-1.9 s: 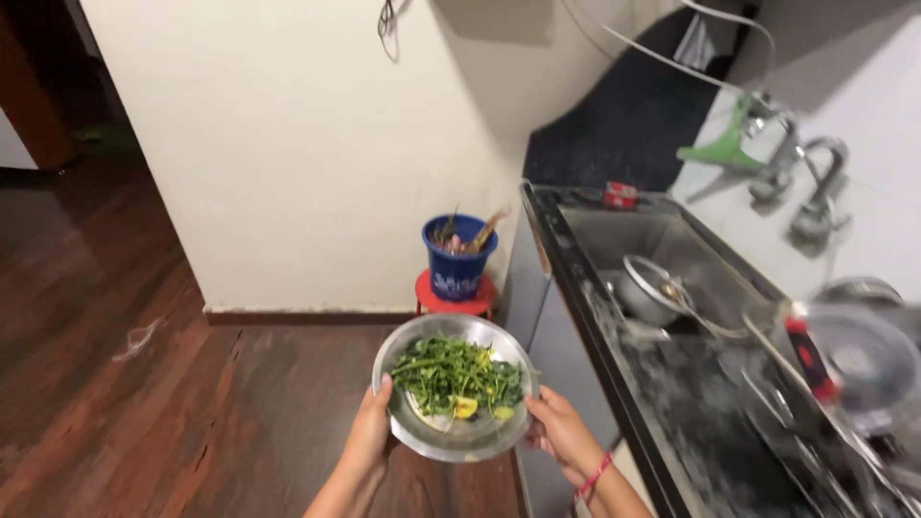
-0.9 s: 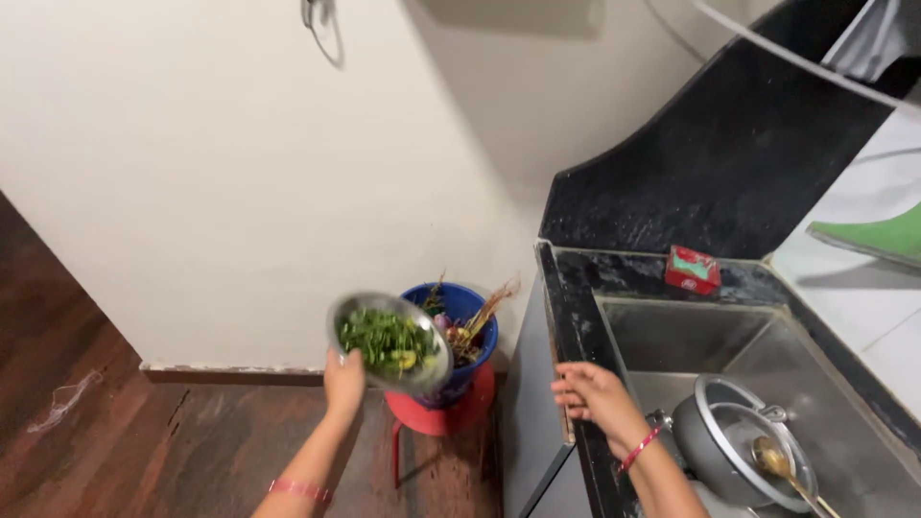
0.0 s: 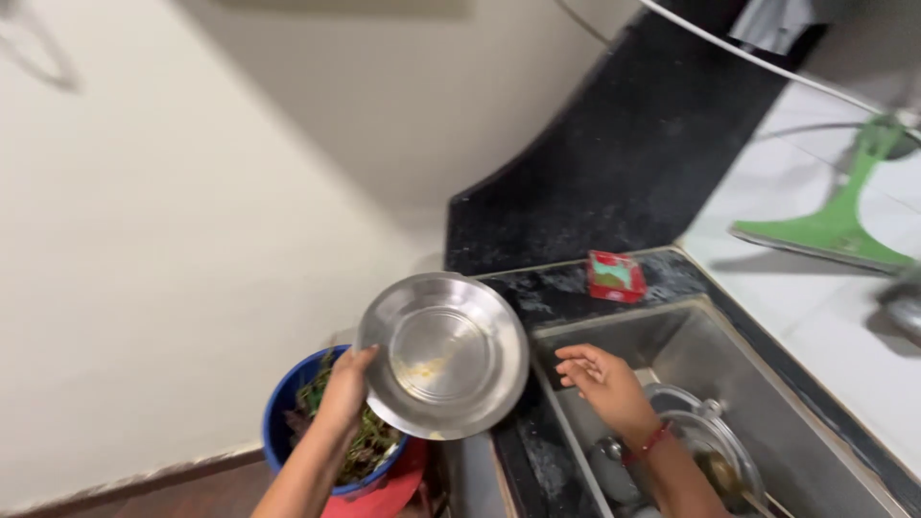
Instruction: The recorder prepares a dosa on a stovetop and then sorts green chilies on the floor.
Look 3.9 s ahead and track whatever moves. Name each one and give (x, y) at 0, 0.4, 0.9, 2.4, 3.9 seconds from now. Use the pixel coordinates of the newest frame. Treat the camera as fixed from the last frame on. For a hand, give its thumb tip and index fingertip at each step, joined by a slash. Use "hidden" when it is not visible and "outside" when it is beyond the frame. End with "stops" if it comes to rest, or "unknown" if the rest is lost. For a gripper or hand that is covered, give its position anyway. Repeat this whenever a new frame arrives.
round steel plate: (440, 355) (623, 370) (687, 405) (736, 416) (736, 416)
left hand: (373, 348)/(387, 345) (560, 348)/(571, 345) (650, 407)/(637, 398) (799, 360)/(803, 368) (629, 444)/(630, 435)
right hand: (568, 367)/(560, 356) (813, 449)/(798, 447) outside (841, 278)/(831, 300) outside

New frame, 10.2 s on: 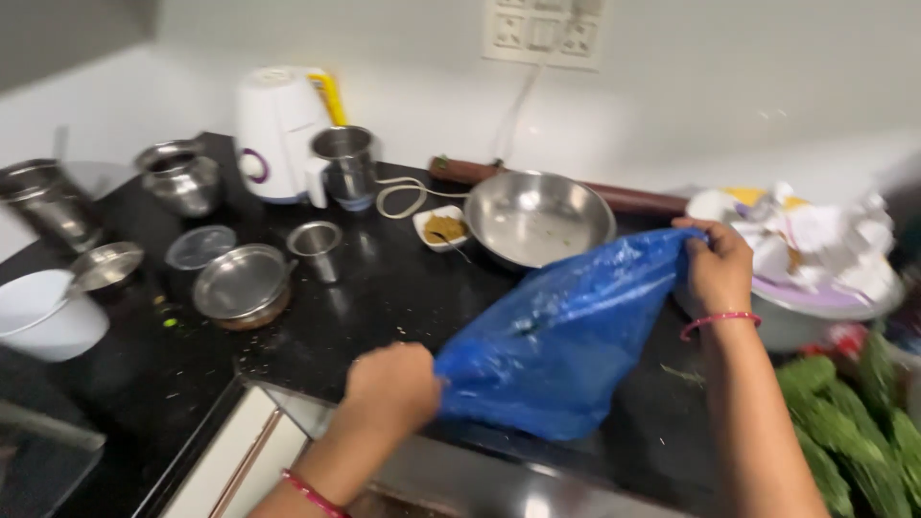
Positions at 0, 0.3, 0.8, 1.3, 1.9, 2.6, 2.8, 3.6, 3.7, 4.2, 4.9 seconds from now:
blue plastic bag of chilies: (554, 342) (574, 352) (591, 358) outside outside outside outside outside outside outside outside
left hand: (441, 378)/(417, 380) (465, 273)/(452, 268) (505, 204)/(519, 225) (639, 515)/(720, 403) outside outside outside outside outside outside outside
right hand: (689, 239)/(677, 226) (775, 302)/(766, 286) (806, 335)/(794, 328) outside outside outside outside outside outside outside outside

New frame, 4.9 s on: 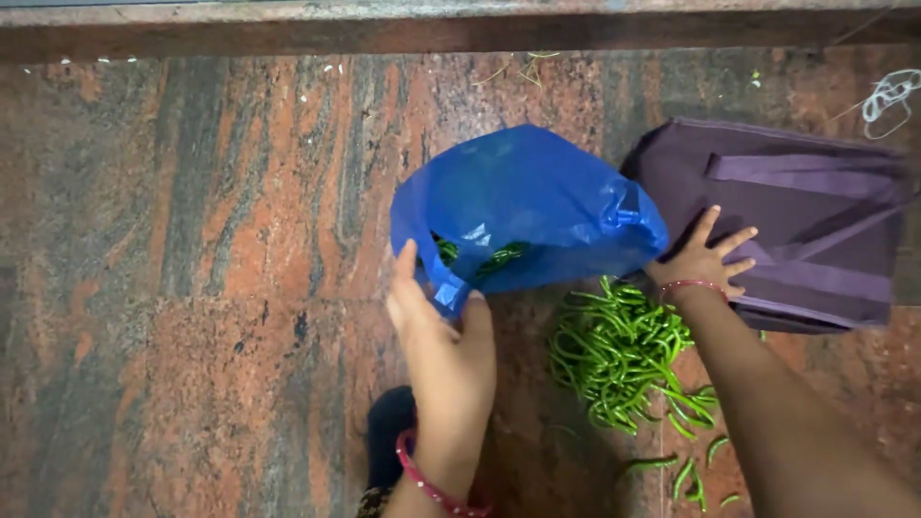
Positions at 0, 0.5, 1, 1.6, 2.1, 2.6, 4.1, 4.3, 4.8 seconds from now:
blue plastic bag of chilies: (521, 213) (496, 239) stops
purple fabric bag: (770, 223) (778, 188) (754, 134) (736, 168) stops
bunch of green chilies: (622, 353) (622, 353) (622, 353) (622, 353) (622, 353) (622, 353) (622, 353) (622, 353) (608, 333)
left hand: (468, 294)/(402, 241) (536, 311)/(539, 256) (582, 380)/(594, 337) (465, 468)/(473, 445) unknown
right hand: (634, 258)/(719, 202) (770, 221)/(780, 203) (803, 140)/(826, 155) unknown

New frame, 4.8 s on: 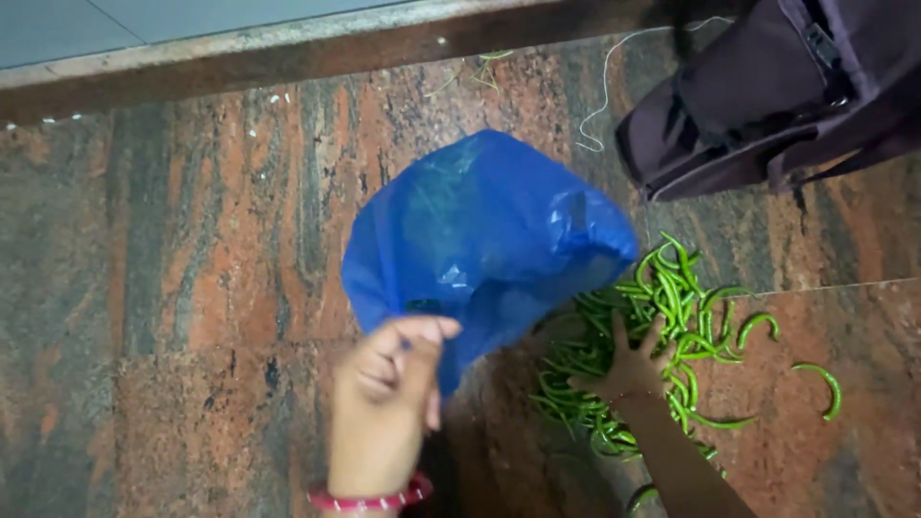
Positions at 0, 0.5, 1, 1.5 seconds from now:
bunch of green chilies: (640, 338) (656, 326) (660, 319) (676, 301)
left hand: (433, 341)/(446, 337) (434, 338)/(429, 335) (446, 348)/(403, 297) (414, 325)/(422, 311)
right hand: (571, 388)/(616, 311) (588, 373)/(633, 310) (606, 373)/(646, 308) (652, 359)/(691, 321)

